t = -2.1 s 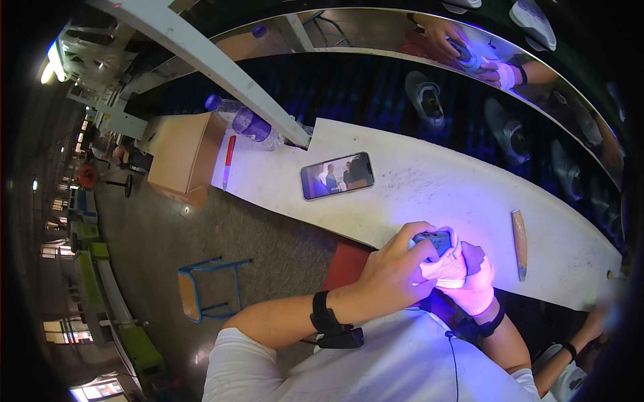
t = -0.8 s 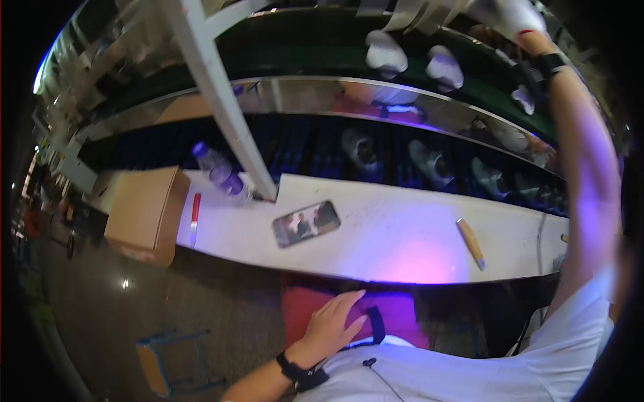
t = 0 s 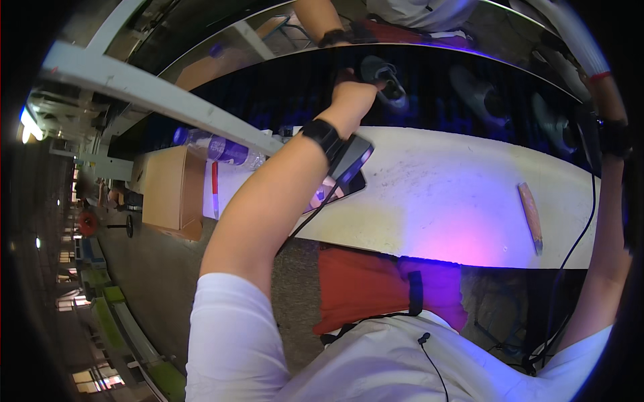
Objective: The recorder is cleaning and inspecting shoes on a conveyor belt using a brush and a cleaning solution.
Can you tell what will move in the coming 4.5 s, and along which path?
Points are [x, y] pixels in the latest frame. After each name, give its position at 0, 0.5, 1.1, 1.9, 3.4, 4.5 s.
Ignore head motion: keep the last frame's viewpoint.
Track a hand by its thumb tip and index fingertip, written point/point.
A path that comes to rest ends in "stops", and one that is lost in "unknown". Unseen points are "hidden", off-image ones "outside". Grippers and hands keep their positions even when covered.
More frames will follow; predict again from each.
light blue shoe upper on a last: [383, 82] [415, 90] [439, 206] [429, 237] [383, 257] [362, 260]
white shoe sole: hidden hidden [584, 127] [466, 277] [384, 287] [368, 288]
left hand: [382, 80]/[357, 69] [407, 81]/[410, 85] [434, 216]/[430, 190] [438, 268]/[424, 255] [350, 288]/[364, 271] [358, 294]/[337, 243]
right hand: outside outside [612, 220]/[606, 165] [471, 302]/[490, 280] [391, 290]/[415, 276] [377, 279]/[388, 272]

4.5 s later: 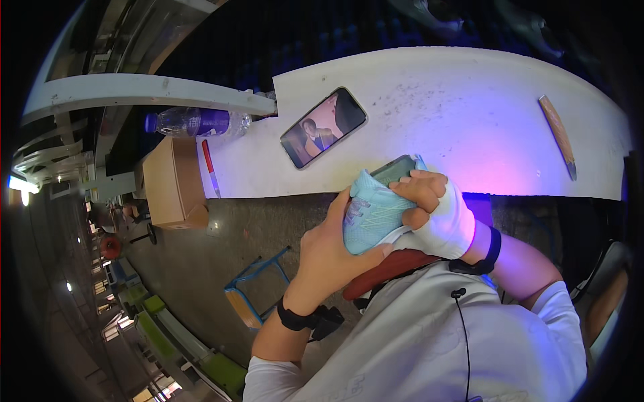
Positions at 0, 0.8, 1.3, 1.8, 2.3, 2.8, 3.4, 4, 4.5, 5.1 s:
light blue shoe upper on a last: [380, 206] [480, 191] [474, 192] [503, 178] [448, 167] [435, 167] [442, 132] [510, 190] [441, 209] [455, 219]
white shoe sole: [394, 237] [494, 238] [484, 236] [518, 213] [479, 171] [469, 150] [452, 106] [531, 218] [454, 234] [461, 247]
wooden-handled scraper tool: [556, 136] [556, 136] [556, 136] [556, 136] [556, 136] [556, 136] [556, 136] [556, 136] [556, 136] [566, 167]
left hand: [383, 246]/[349, 192] [468, 236]/[459, 209] [482, 245]/[459, 227] [505, 221]/[491, 202] [448, 209]/[452, 134] [453, 204]/[429, 142] [463, 163]/[421, 121] [490, 229]/[493, 196] [446, 273]/[427, 194] [448, 274]/[447, 215]
right hand: [402, 225]/[413, 215] [475, 275]/[498, 212] [467, 265]/[488, 210] [524, 237]/[537, 199] [525, 135]/[501, 135] [459, 174]/[448, 133] [439, 90]/[424, 89] [541, 243]/[510, 178] [525, 153]/[532, 114] [587, 132]/[560, 107]

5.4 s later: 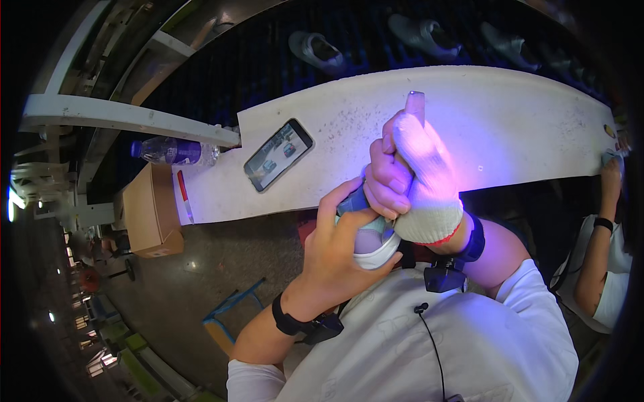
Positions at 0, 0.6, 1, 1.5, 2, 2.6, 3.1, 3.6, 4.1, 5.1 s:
light blue shoe upper on a last: [366, 223] [377, 210] [372, 198] outside hidden hidden hidden hidden hidden hidden
white shoe sole: [378, 255] [390, 251] [386, 217] hidden hidden hidden hidden hidden hidden hidden
wooden-handled scraper tool: [408, 146] [435, 153] [478, 111] [477, 119] stops
light blue shoe upper on a last: [317, 50] [317, 50] [317, 50] [317, 50] [317, 50] [281, 60] [377, 123] [363, 138] [368, 166] [380, 198]
white shoe sole: hidden hidden hidden outside outside outside outside [462, 160] [425, 197] [399, 242]
left hand: [392, 255]/[375, 212] [402, 251]/[381, 206] [378, 241]/[357, 198] [352, 250]/[284, 211] [235, 208]/[214, 193] [308, 56]/[288, 63] [359, 126]/[369, 120] [411, 136]/[397, 120] [392, 192]/[380, 177] [393, 257]/[364, 242]
right hand: [404, 118]/[392, 149] [445, 105]/[427, 131] [466, 132]/[473, 101] unknown

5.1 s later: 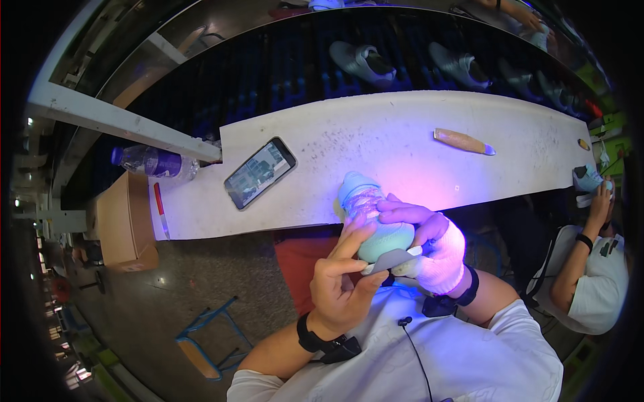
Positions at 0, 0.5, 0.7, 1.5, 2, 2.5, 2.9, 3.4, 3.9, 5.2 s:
light blue shoe upper on a last: [374, 219] [353, 209] [342, 217] [312, 227] [391, 207] [396, 208] [412, 199] [419, 190] [375, 182] [381, 211]
white shoe sole: [392, 261] [360, 253] [340, 262] [329, 258] [416, 239] [412, 246] [439, 230] [424, 211] [407, 167] [396, 238]
left hand: [387, 276]/[358, 263] [323, 250]/[331, 238] [343, 268]/[328, 236] [323, 268]/[286, 225] [384, 260]/[386, 218] [408, 252]/[388, 238] [409, 235]/[402, 223] [396, 223]/[397, 182] [396, 220]/[369, 164] [401, 260]/[380, 198]
right hand: [389, 274]/[415, 248] [360, 262]/[380, 241] [356, 259]/[366, 237] [333, 254]/[343, 241] [401, 274]/[413, 214] [401, 274]/[407, 220] [441, 242]/[452, 213] [459, 201]/[454, 183] [387, 193]/[379, 152] [399, 230]/[404, 173]

